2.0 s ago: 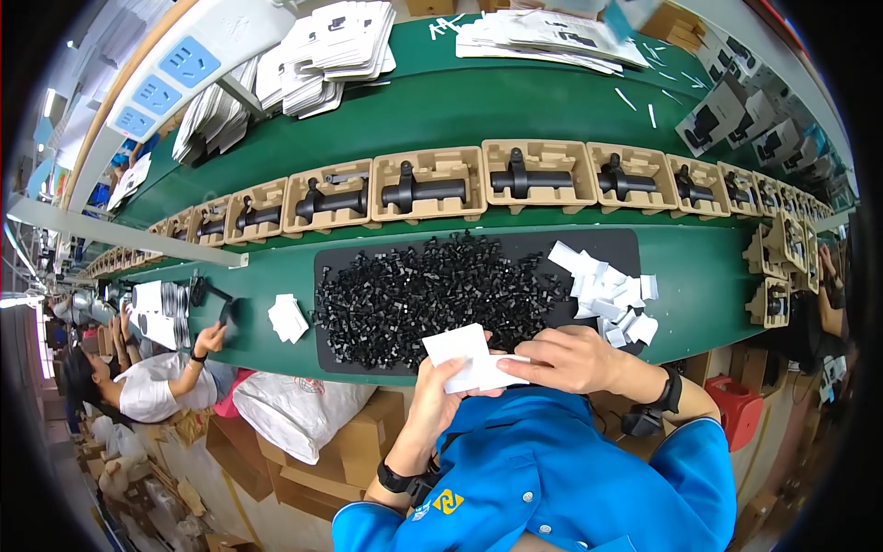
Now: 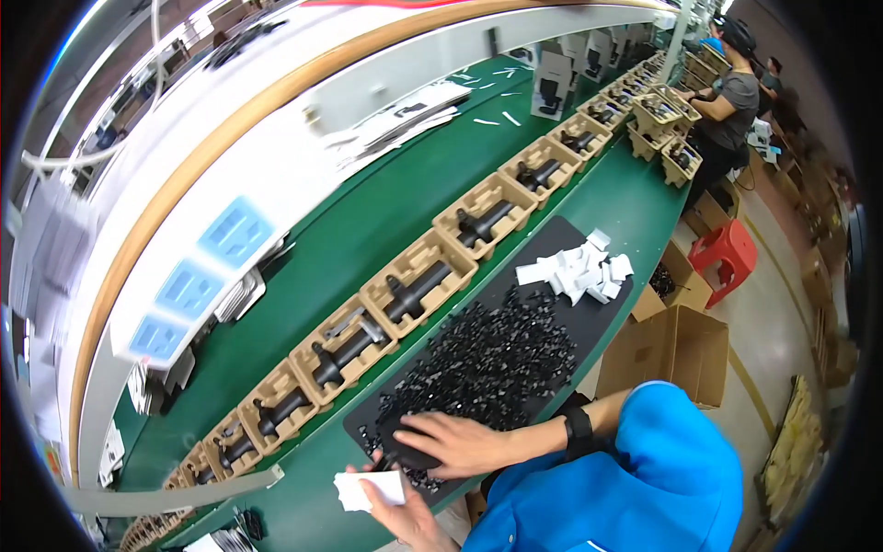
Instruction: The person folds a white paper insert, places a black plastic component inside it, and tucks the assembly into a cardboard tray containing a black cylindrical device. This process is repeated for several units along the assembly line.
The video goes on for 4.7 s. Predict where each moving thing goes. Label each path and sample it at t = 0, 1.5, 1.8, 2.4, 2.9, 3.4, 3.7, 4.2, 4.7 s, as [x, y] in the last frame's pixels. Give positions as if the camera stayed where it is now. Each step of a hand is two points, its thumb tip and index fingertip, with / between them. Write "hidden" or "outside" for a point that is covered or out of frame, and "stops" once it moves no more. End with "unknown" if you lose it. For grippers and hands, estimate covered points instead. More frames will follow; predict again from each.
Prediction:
stack of white paper pouches: [370, 490] [580, 323] [579, 328] [578, 313] [552, 319] [552, 327] [535, 358] [416, 482] [290, 528]
black disc with arm: [408, 444] [590, 129] stops
black disc with arm: hidden hidden hidden hidden hidden hidden hidden [302, 529] [273, 533]
small white paper pouch: [621, 266] [621, 266] [621, 266] [606, 287] [612, 230] [605, 126] hidden hidden hidden
left hand: [357, 483]/[347, 465] [590, 316]/[575, 315] [586, 317]/[566, 324] [587, 302]/[575, 302] [563, 308]/[552, 309] [561, 316]/[550, 318] [541, 345]/[532, 348] [424, 473]/[425, 475] [293, 526]/[290, 530]
right hand: [442, 468]/[401, 429] [596, 128]/[592, 118] [597, 139]/[598, 132] [603, 296]/[617, 290] [621, 236]/[617, 234] [601, 126]/[604, 120] [590, 127]/[590, 127] [586, 133]/[585, 127] [627, 207]/[624, 203]

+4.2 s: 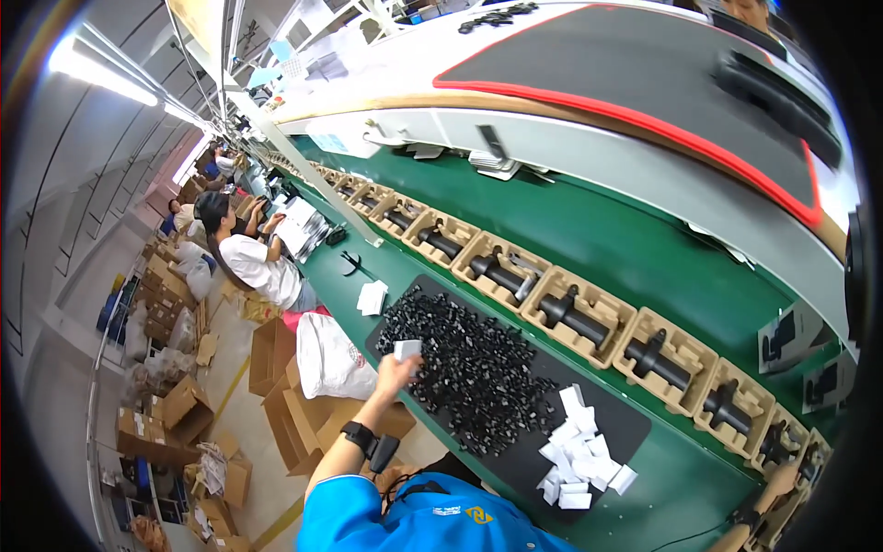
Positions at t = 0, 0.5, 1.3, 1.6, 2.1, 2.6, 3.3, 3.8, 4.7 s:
stack of white paper pouches: [407, 351] [357, 269] [400, 301] [500, 391] [473, 407] [474, 400] [466, 392] [453, 386] [450, 391]
black disc with arm: [348, 268] [346, 255] [432, 295] [587, 393] [760, 429] stops
small white paper pouch: [622, 479] [622, 479] [622, 479] [622, 479] [622, 479] [622, 479] [593, 449] [633, 446] [757, 422]
left hand: [414, 356]/[415, 359] [359, 271]/[355, 269] [404, 292]/[420, 288] [509, 389]/[529, 386] [486, 406]/[495, 400] [486, 397]/[493, 392] [475, 389]/[487, 385] [463, 384]/[473, 380] [457, 397]/[471, 385]
right hand: [790, 458]/[796, 455] [690, 528]/[697, 523] [412, 355]/[441, 329] [579, 428]/[596, 420] [765, 429]/[776, 418] [748, 437]/[762, 434] [581, 451]/[586, 462] [637, 451]/[645, 449] [749, 421]/[770, 409]

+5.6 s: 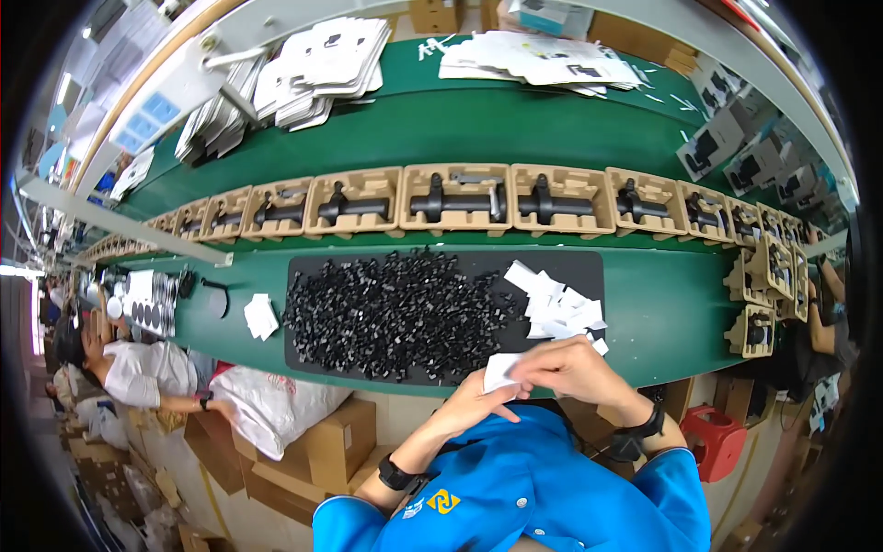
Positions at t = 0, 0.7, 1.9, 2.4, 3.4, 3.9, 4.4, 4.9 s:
stack of white paper pouches: [504, 373] [282, 327] [291, 331] [471, 355] [359, 358] [337, 368] [345, 360] [363, 373]
black disc with arm: [214, 299] [214, 299] [357, 309] [699, 214] [674, 211] stops
small black plastic clip: hidden hidden hidden hidden hidden hidden [438, 308] [346, 378]
left hand: [519, 390]/[528, 379] [300, 342]/[294, 323] [315, 340]/[319, 316] [493, 371]/[490, 346] [394, 367]/[378, 342] [361, 383]/[357, 355] [366, 382]/[367, 352] [375, 407]/[390, 367]
right hand: [529, 376]/[521, 372] [452, 356]/[442, 339] [352, 337]/[373, 296] [693, 225]/[707, 208] [604, 254]/[605, 237] [464, 326]/[473, 316] [442, 319]/[449, 311] [375, 398]/[359, 377]

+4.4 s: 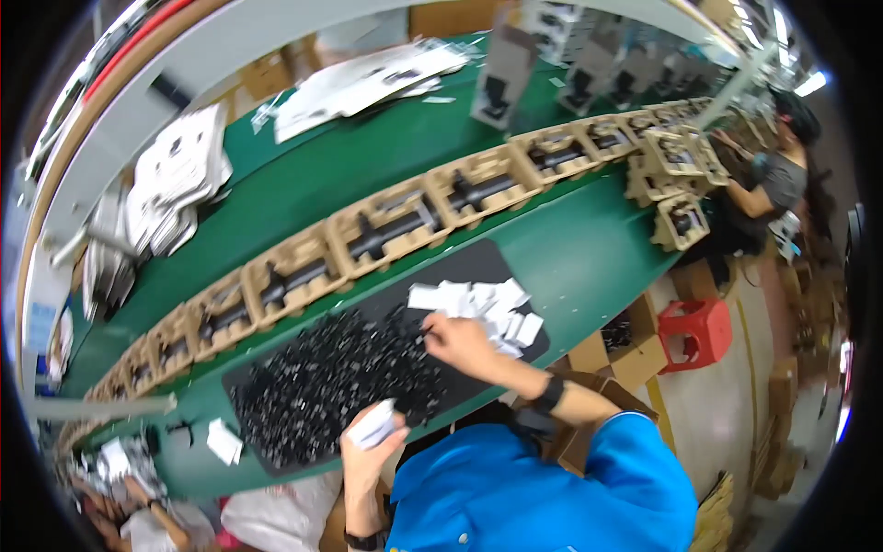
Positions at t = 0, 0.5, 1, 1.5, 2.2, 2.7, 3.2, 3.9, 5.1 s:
stack of white paper pouches: [373, 424] [403, 425] [386, 438] [347, 447] [446, 370] [409, 320] [306, 401] [192, 448] [203, 425]
black disc with arm: hidden hidden hidden hidden hidden hidden hidden [173, 450] [285, 416]
black disc with arm: hidden hidden hidden hidden hidden hidden hidden [169, 445] [294, 403]
small white paper pouch: hidden [403, 433] [406, 435] [375, 457] [496, 387] [555, 192] hidden hidden hidden
small black plastic clip: [424, 333] [399, 437] hidden hidden hidden hidden hidden hidden hidden
left hand: [404, 432]/[388, 406] [433, 448]/[425, 406] [410, 454]/[400, 414] [386, 458]/[367, 415] [478, 387]/[471, 366] [423, 310]/[423, 314] [308, 389]/[310, 386] [197, 452]/[194, 454] [194, 414]/[199, 394]
right hand: [434, 341]/[435, 330] [437, 438]/[414, 428] [434, 452]/[420, 432] [405, 462]/[379, 450] [510, 395]/[504, 379] [574, 200]/[575, 200] [587, 158]/[589, 161] [558, 219]/[566, 208] [261, 455]/[255, 395]

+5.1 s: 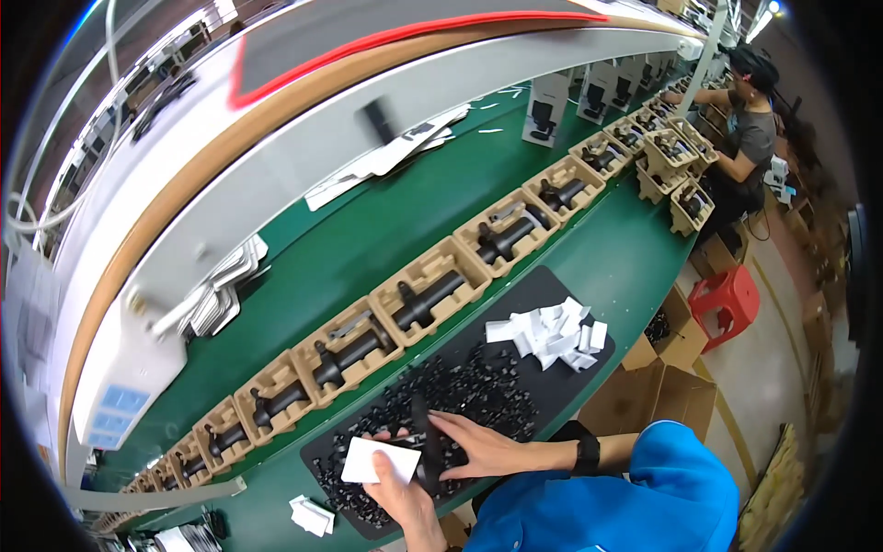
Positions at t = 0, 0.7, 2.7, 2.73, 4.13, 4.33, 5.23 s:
stack of white paper pouches: [379, 462] [558, 259] [401, 366] [401, 369] [457, 358] [452, 359] [422, 399]
black disc with arm: [428, 448] [577, 240] [594, 163] stops
black disc with arm: [422, 439] [569, 240] [446, 272] [447, 272] [481, 265] stops
small white paper pouch: hidden hidden hidden hidden [547, 341] [564, 284] [588, 166]
left hand: [371, 451]/[363, 431] [562, 247]/[549, 248] [399, 353]/[402, 351] [401, 357]/[403, 356] [482, 375]/[483, 349] [477, 378]/[480, 352] [444, 393]/[425, 387]
right hand: [446, 478]/[433, 412] [603, 225]/[601, 211] [464, 276]/[461, 272] [465, 279]/[461, 270] [555, 336]/[549, 331] [568, 285]/[566, 284] [592, 171]/[597, 176]

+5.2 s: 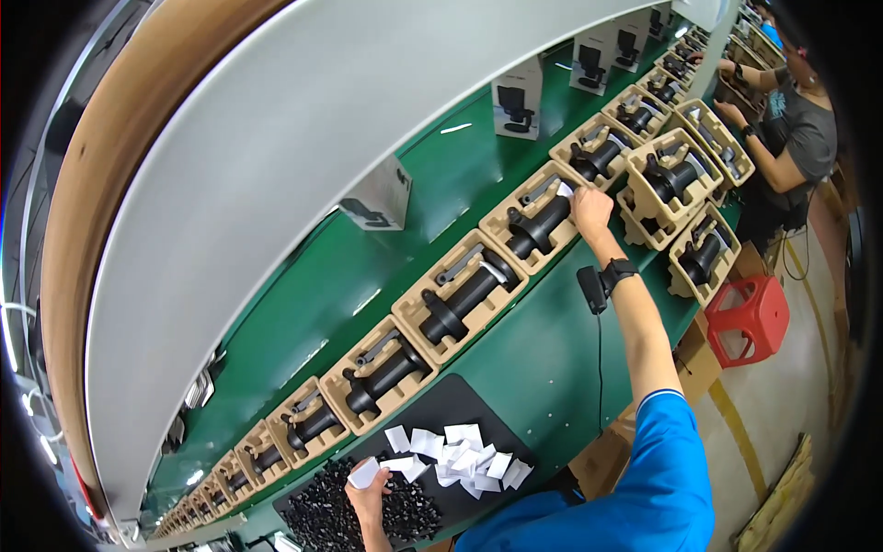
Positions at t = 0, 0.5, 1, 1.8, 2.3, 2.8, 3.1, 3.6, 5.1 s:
stack of white paper pouches: [364, 473] [365, 494] [358, 469] [333, 530] outside outside outside outside outside
small white paper pouch: [566, 190] [566, 187] [500, 266] [500, 266] [500, 266] [500, 266] [500, 266] [500, 266] hidden
left hand: [384, 470]/[370, 460] [384, 492]/[370, 482] [381, 469]/[376, 460] [338, 525]/[338, 516] [330, 551]/[328, 544] [335, 551]/[336, 536] outside/[349, 545] outside outside
right hand: [573, 195]/[580, 199] [571, 195]/[568, 190] [515, 248]/[516, 239] [411, 335]/[421, 337] [424, 342]/[424, 336] outside/[300, 539] outside outside outside

